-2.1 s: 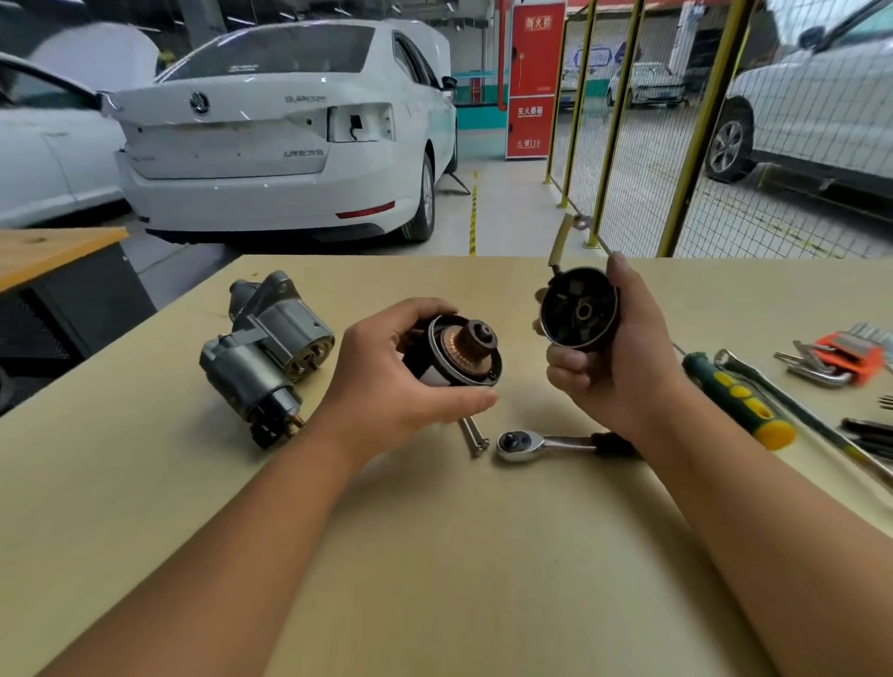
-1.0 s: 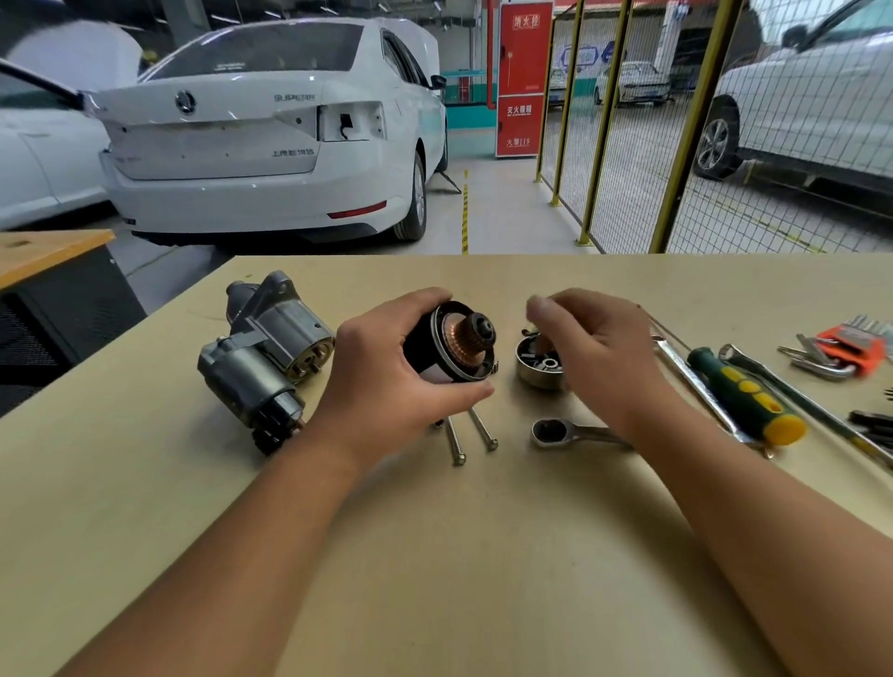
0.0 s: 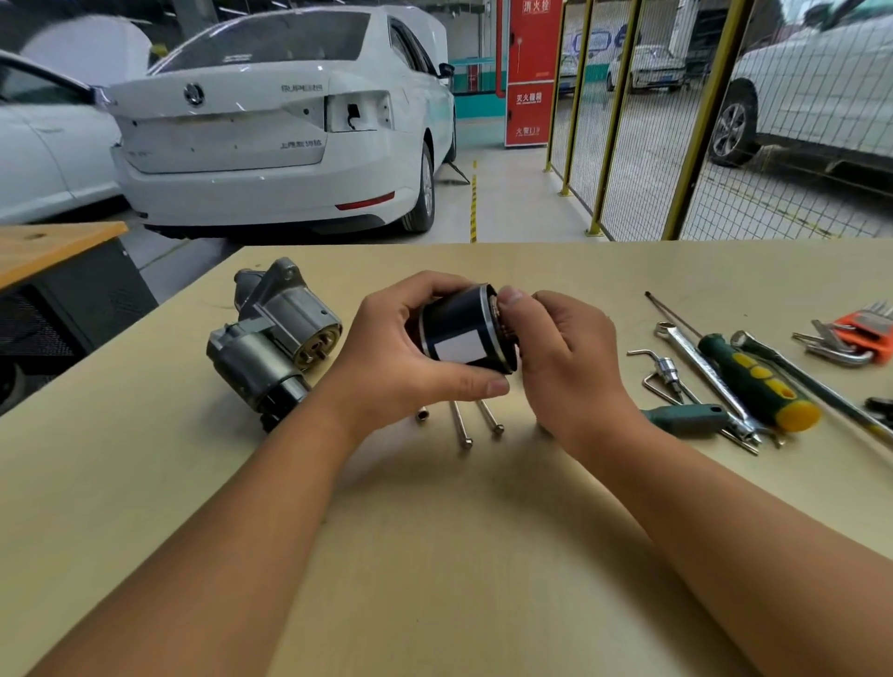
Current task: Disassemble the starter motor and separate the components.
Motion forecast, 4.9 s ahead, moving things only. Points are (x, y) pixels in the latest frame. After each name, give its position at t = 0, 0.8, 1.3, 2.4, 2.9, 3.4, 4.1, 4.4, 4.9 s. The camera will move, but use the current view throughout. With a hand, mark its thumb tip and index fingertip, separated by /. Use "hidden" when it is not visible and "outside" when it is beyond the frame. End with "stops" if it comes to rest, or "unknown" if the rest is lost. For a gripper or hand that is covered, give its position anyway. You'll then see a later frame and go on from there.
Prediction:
black cylindrical motor casing: (462, 331) (461, 322) (368, 277) (416, 318) (414, 315) (415, 316) (422, 312) (424, 309) (443, 298)
copper-wound armature: (502, 321) (510, 317) (624, 247) (594, 298) (590, 305) (579, 286) (484, 286) (483, 292) (504, 297)
slim silver socket extension: (421, 413) (421, 413) (421, 413) hidden (427, 376) (430, 395) stops
left hand: (499, 384)/(476, 294) (494, 375)/(477, 292) (422, 307)/(391, 252) (409, 329)/(398, 293) (426, 379)/(432, 361) (426, 326)/(395, 303) (412, 329)/(394, 291) (421, 319)/(395, 290) (432, 334)/(428, 281)
right hand: (511, 287)/(526, 349) (527, 267)/(526, 335) (675, 208)/(660, 241) (639, 254)/(606, 290) (629, 260)/(608, 304) (615, 231)/(599, 282) (474, 246)/(499, 272) (482, 258)/(506, 279) (513, 257)/(506, 259)

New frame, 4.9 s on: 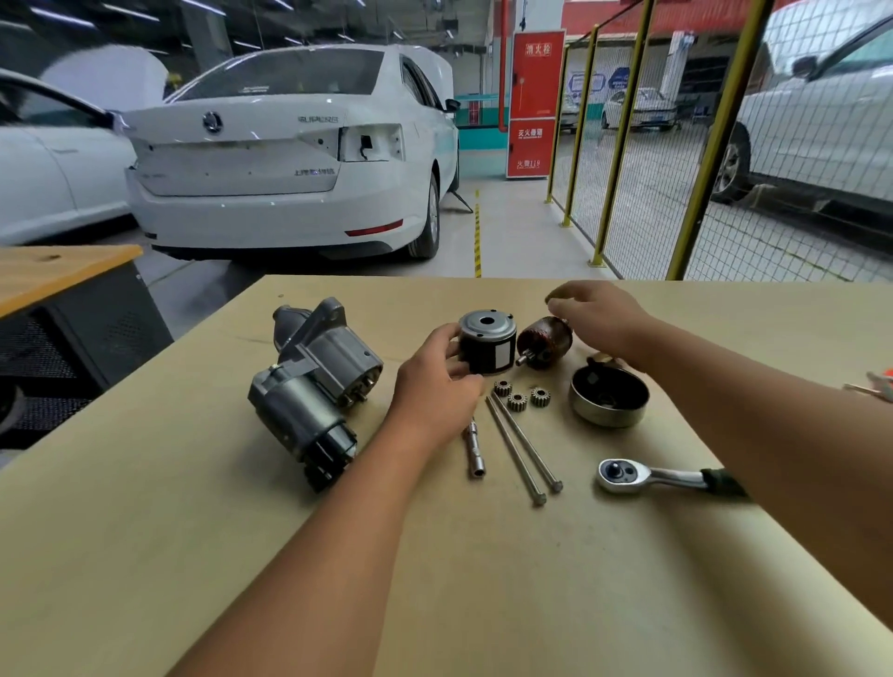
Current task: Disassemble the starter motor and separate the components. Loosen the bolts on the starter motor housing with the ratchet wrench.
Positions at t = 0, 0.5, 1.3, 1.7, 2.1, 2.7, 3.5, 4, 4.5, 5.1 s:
black cylindrical motor casing: (487, 342) (507, 338) stops
copper-wound armature: (544, 341) (564, 350) stops
gray starter drive housing with solenoid: (315, 388) (315, 388) (315, 388) (327, 392) (344, 383) (350, 369) (507, 356) (465, 347) (473, 340) (427, 334)
left hand: (473, 379)/(469, 324) (483, 387)/(482, 329) (418, 314)/(406, 283) (358, 342)/(304, 357) (354, 347)/(329, 352) (338, 332)/(349, 348) (500, 342)/(450, 253) (444, 312)/(422, 286) (472, 332)/(441, 308) (435, 330)/(346, 272)
right hand: (553, 300)/(544, 301) (585, 335)/(571, 311) (664, 324)/(657, 306) (553, 394)/(565, 402) (514, 467)/(541, 448) (513, 446)/(522, 438) (544, 388)/(560, 374) (495, 435)/(524, 452) (532, 385)/(558, 396) (562, 364)/(578, 395)

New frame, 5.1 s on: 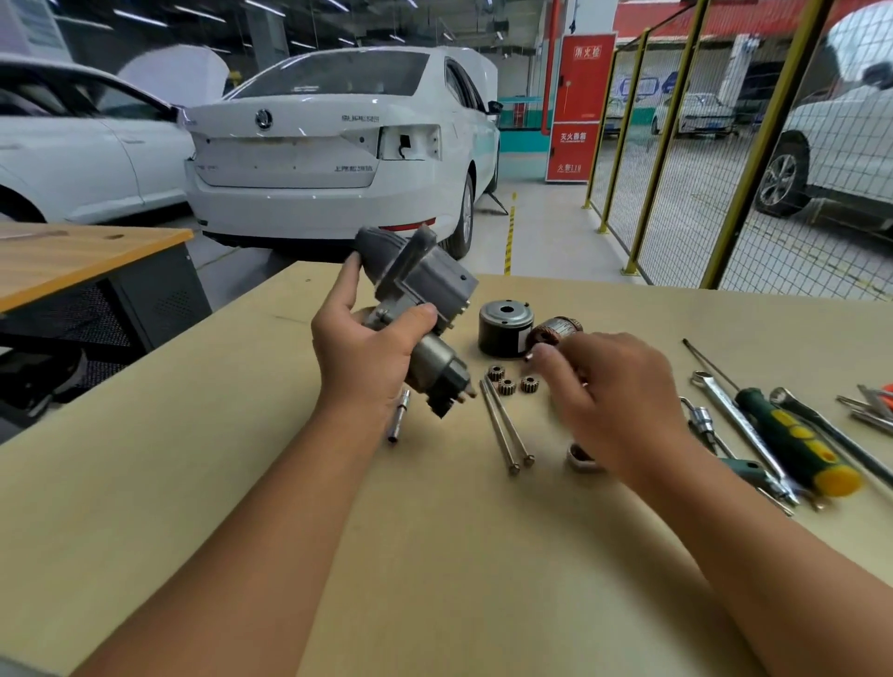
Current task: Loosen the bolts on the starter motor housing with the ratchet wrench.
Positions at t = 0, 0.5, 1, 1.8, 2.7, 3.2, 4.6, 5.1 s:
gray starter drive housing with solenoid: (417, 310) (340, 345) (373, 347) (418, 349) (428, 353) stops
slim silver socket extension: (399, 416) (399, 416) (399, 416) (399, 416) (399, 416) (399, 416) (462, 426) (469, 428)
short silver bit socket: (702, 422) hidden hidden hidden (675, 355) (656, 430) stops
left hand: (431, 310)/(357, 255) (343, 334)/(316, 283) (389, 338)/(360, 283) (437, 347)/(401, 297) (459, 374)/(416, 302) (452, 389)/(424, 295) (423, 313)/(396, 329) (410, 333)/(392, 343)
right hand: (540, 346)/(556, 378) (639, 349)/(638, 360) (621, 367)/(602, 360) (676, 414)/(685, 407) (675, 341)/(671, 347) (639, 380)/(649, 378) (450, 454)/(445, 436) (463, 434)/(496, 426)

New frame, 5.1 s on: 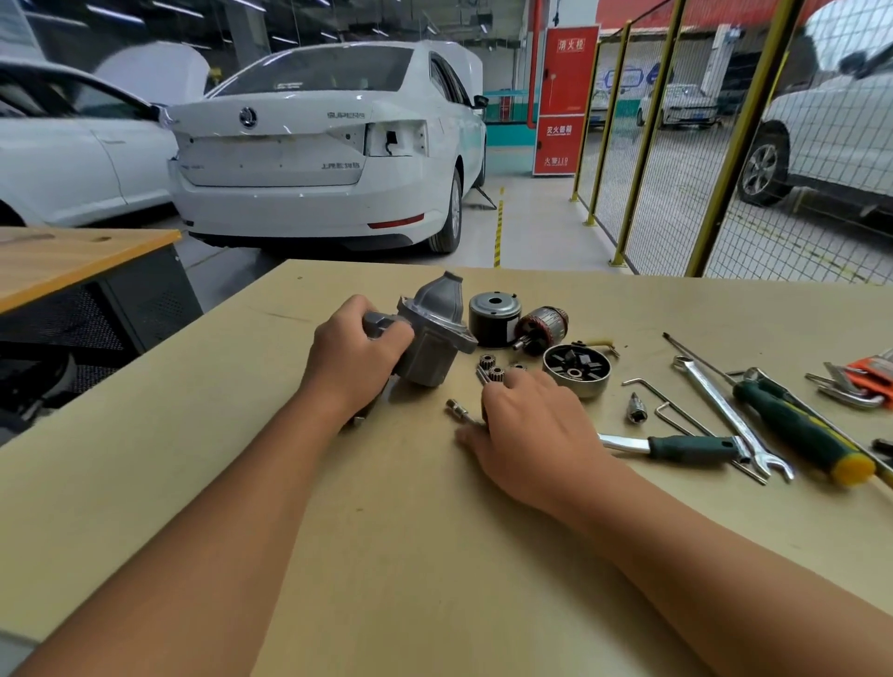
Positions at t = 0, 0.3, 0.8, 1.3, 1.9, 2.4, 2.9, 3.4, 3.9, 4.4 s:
gray starter drive housing with solenoid: (419, 342) (421, 355) (421, 361) (407, 374) (401, 373) (415, 364) stops
slim silver socket extension: (460, 412) (453, 392) (489, 354) (419, 333) (402, 342) (412, 309) (414, 307) (420, 299) stops
green-handled ratchet wrench: (656, 447) (656, 447) (656, 447) (656, 447) (656, 447) (656, 447) (596, 440) (469, 316) (469, 301) (474, 319)
left hand: (402, 324)/(385, 335) (400, 342)/(389, 344) (406, 362)/(392, 341) (405, 375)/(389, 340) (415, 354)/(399, 317) (407, 330)/(410, 325) (414, 328)/(417, 275) (412, 312)/(412, 325) (413, 314)/(415, 324) (415, 320)/(416, 322)
right hand: (455, 420)/(487, 412) (466, 396)/(481, 403) (485, 362)/(470, 311) (412, 322)/(402, 327) (371, 297)/(368, 295) (404, 272)/(414, 236) (567, 447)/(569, 420) (447, 244)/(432, 255) (430, 256)/(429, 271) (435, 266)/(433, 279)

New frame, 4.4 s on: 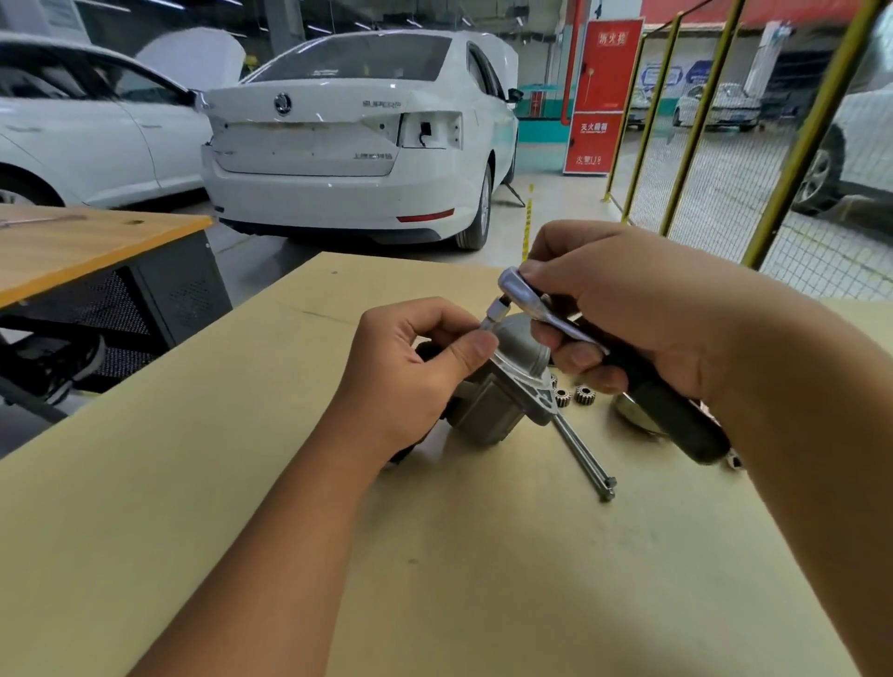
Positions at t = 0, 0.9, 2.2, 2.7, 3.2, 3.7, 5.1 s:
gray starter drive housing with solenoid: (488, 384) (479, 385) (478, 406) (478, 403) (479, 405) (485, 396) (511, 396)
slim silver socket extension: (493, 315) (463, 349) (480, 338) (481, 328) (483, 326) (481, 324) (497, 343)
green-handled ratchet wrench: (611, 359) (642, 401) (599, 400) (532, 324) (576, 372) (634, 263) (569, 303)
left hand: (485, 337)/(488, 340) (488, 414)/(447, 371) (470, 336)/(485, 343) (468, 348)/(482, 352) (467, 337)/(485, 343) (466, 337)/(478, 344) (509, 371)/(494, 348)
right hand: (518, 276)/(517, 292) (442, 288)/(503, 317) (466, 333)/(488, 282) (539, 348)/(511, 291) (502, 334)/(504, 294) (582, 200)/(580, 129) (489, 323)/(506, 310)

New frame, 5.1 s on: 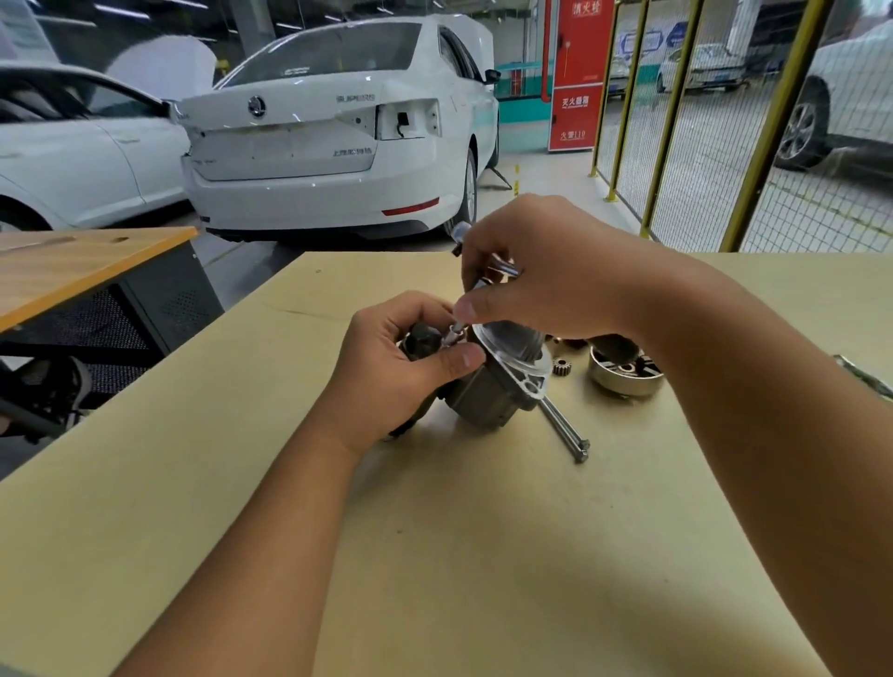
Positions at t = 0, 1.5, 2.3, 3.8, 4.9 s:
green-handled ratchet wrench: (523, 279) (524, 299) (507, 299) (495, 300) (494, 297)
left hand: (476, 350)/(462, 330) (467, 353)/(467, 331) (457, 342)/(473, 334) (466, 355)/(460, 338) (457, 358)/(455, 337)
right hand: (449, 306)/(466, 292) (451, 287)/(500, 313) (446, 316)/(483, 312) (445, 306)/(493, 326) (435, 299)/(481, 317)

